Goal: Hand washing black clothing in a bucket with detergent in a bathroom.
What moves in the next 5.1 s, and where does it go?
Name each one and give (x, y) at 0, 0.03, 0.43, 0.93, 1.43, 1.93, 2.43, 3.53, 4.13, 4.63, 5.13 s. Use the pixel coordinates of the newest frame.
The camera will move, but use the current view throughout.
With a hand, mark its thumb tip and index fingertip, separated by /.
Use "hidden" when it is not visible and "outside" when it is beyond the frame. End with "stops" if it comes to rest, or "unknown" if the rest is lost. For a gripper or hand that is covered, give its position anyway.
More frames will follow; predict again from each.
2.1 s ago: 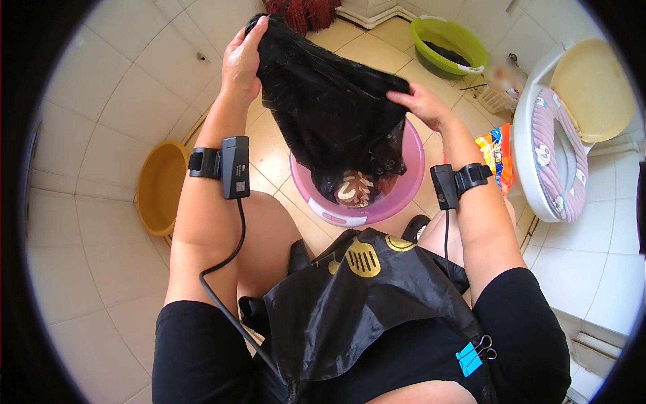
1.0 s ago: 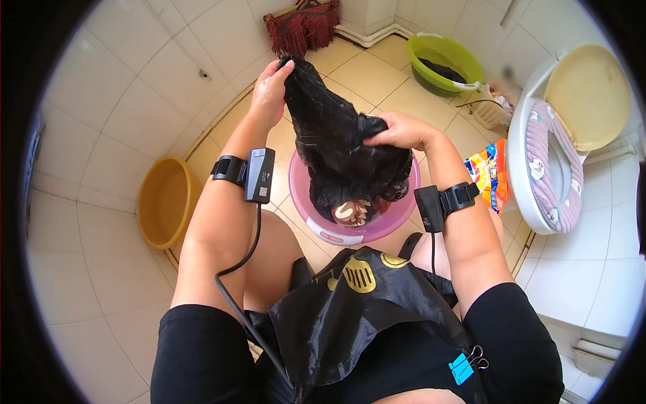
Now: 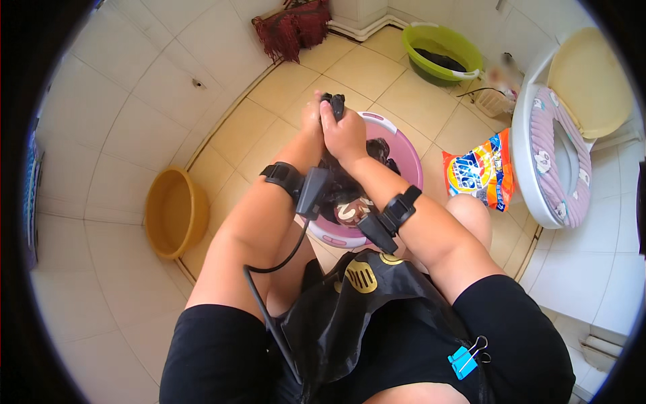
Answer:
black garment with printed graphic: (341, 182) (351, 179) (369, 162) (357, 178) (374, 164) (365, 162) (366, 174) (374, 175) (355, 180) (371, 156) (367, 148)
left hand: (354, 96)/(368, 105) (355, 97)/(370, 105) (357, 89)/(369, 96) (351, 101)/(364, 105) (370, 93)/(378, 105) (360, 86)/(366, 94) (362, 103)/(374, 104) (366, 96)/(380, 106) (352, 99)/(363, 105) (388, 121)/(381, 120) (344, 75)/(352, 80)
right hand: (361, 99)/(363, 114) (361, 98)/(362, 113) (371, 92)/(374, 92) (354, 100)/(354, 115) (383, 86)/(382, 104) (372, 86)/(370, 94) (366, 95)/(365, 110) (368, 82)/(373, 100) (348, 99)/(355, 113) (412, 68)/(401, 77) (381, 81)/(384, 88)

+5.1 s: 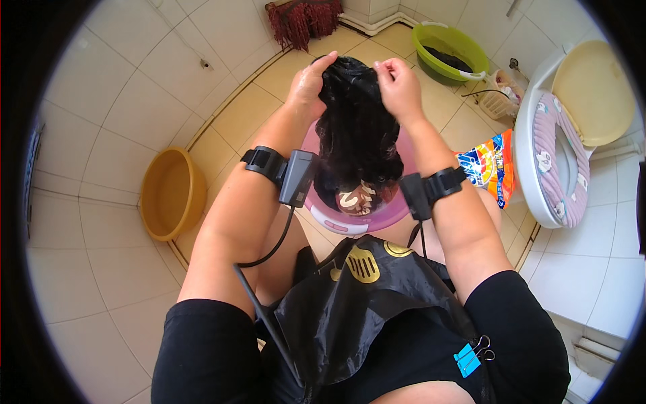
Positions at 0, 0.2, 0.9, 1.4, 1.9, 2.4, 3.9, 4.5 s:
black garment with printed graphic: (356, 133) (343, 168) (356, 163) (358, 163) (344, 170) (345, 143) (328, 169) (334, 163)
left hand: (334, 58)/(342, 64) (338, 76)/(350, 77) (355, 92)/(367, 98) (348, 84)/(359, 91) (339, 97)/(353, 98) (325, 59)/(333, 69) (357, 126)/(368, 128) (360, 118)/(369, 121)
right hand: (372, 64)/(375, 72) (329, 85)/(339, 89) (355, 83)/(358, 100) (348, 78)/(356, 90) (329, 81)/(343, 102) (358, 83)/(350, 89) (356, 161)/(362, 155) (368, 117)/(375, 127)

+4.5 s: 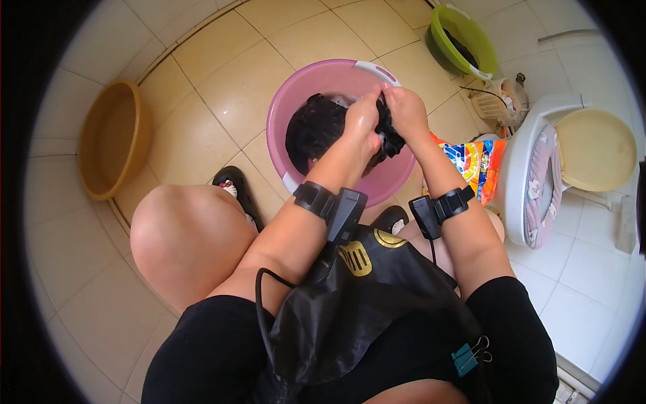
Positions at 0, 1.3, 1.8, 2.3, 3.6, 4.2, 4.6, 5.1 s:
black garment with printed graphic: (325, 129) (325, 128) (309, 135) (328, 130) (325, 132) (329, 130) (358, 127) (310, 131)
left hand: (373, 85)/(382, 92) (365, 92)/(374, 98) (353, 94)/(362, 99) (370, 95)/(379, 98) (369, 95)/(375, 101) (379, 92)/(387, 97) (333, 66)/(343, 64) (339, 83)/(351, 91)
right hand: (383, 88)/(384, 100) (373, 101)/(377, 107) (347, 114)/(352, 123) (381, 92)/(383, 107) (373, 96)/(373, 108) (386, 84)/(386, 95) (381, 96)/(371, 100) (343, 122)/(347, 120)

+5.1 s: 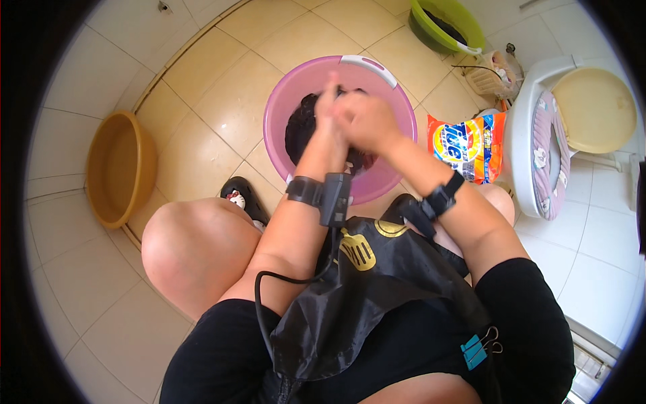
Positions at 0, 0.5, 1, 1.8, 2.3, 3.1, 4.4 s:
black garment with printed graphic: (307, 129) (318, 128) (358, 124) (312, 129) (360, 123) (328, 127) (353, 127)
left hand: (329, 79)/(343, 86) (359, 84)/(364, 89) (338, 66)/(348, 71) (332, 81)/(345, 87) (339, 59)/(344, 73) (360, 81)/(374, 84) (318, 54)/(338, 65)
right hand: (336, 115)/(340, 113) (356, 92)/(359, 99) (367, 79)/(366, 81) (347, 97)/(347, 100) (377, 68)/(377, 72) (368, 79)/(372, 90) (352, 110)/(354, 84)

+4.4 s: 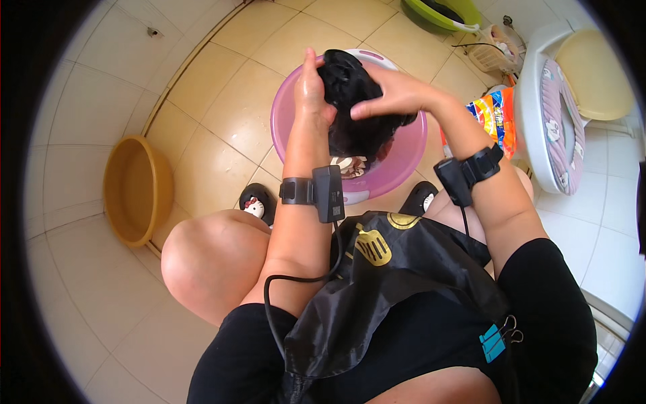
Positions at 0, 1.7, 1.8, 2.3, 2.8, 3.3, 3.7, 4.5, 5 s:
black garment with printed graphic: (355, 121) (359, 103) (374, 104) (369, 98) (305, 127) (331, 121) (357, 125) (373, 103) (305, 125)
left hand: (308, 54)/(331, 61) (325, 55)/(336, 65) (361, 83)/(359, 89) (316, 58)/(342, 50) (336, 81)/(344, 82) (357, 67)/(369, 69) (313, 52)/(325, 63) (332, 56)/(341, 56) (329, 82)/(347, 80)
right hand: (351, 104)/(350, 78) (381, 55)/(377, 60) (413, 35)/(406, 34) (394, 48)/(395, 44) (324, 109)/(330, 109) (363, 68)/(366, 74) (367, 109)/(370, 97) (375, 63)/(378, 58) (327, 107)/(335, 107)

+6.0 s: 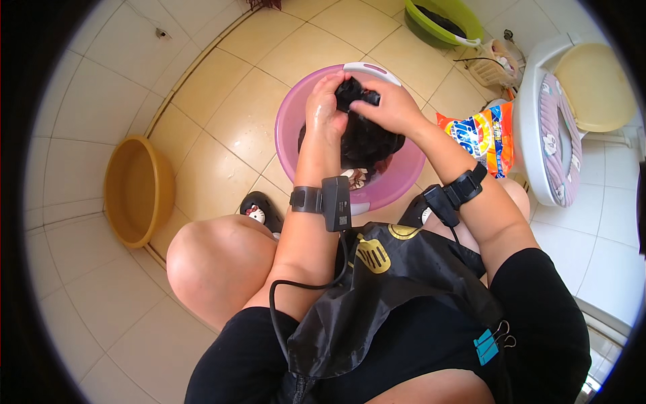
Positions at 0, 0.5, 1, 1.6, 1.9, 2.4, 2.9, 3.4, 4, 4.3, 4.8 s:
black garment with printed graphic: (363, 136) (374, 120) (377, 118) (329, 136) (310, 140) (327, 137) (324, 136) (317, 143) (310, 143) (307, 144) (372, 128)
left hand: (337, 74)/(337, 74) (371, 101)/(363, 95) (372, 98)/(369, 95) (353, 98)/(364, 98) (337, 93)/(347, 98) (358, 91)/(371, 91) (339, 90)/(352, 95) (346, 92)/(360, 97) (337, 92)/(350, 93) (344, 93)/(357, 96) (378, 88)/(382, 97)
right hand: (355, 102)/(360, 88) (406, 55)/(396, 58) (407, 54)/(403, 53) (357, 99)/(360, 100) (340, 116)/(345, 120) (366, 84)/(369, 88) (341, 105)/(345, 106) (354, 101)/(354, 106) (343, 109)/(343, 110) (343, 115)/(345, 116) (396, 54)/(393, 60)

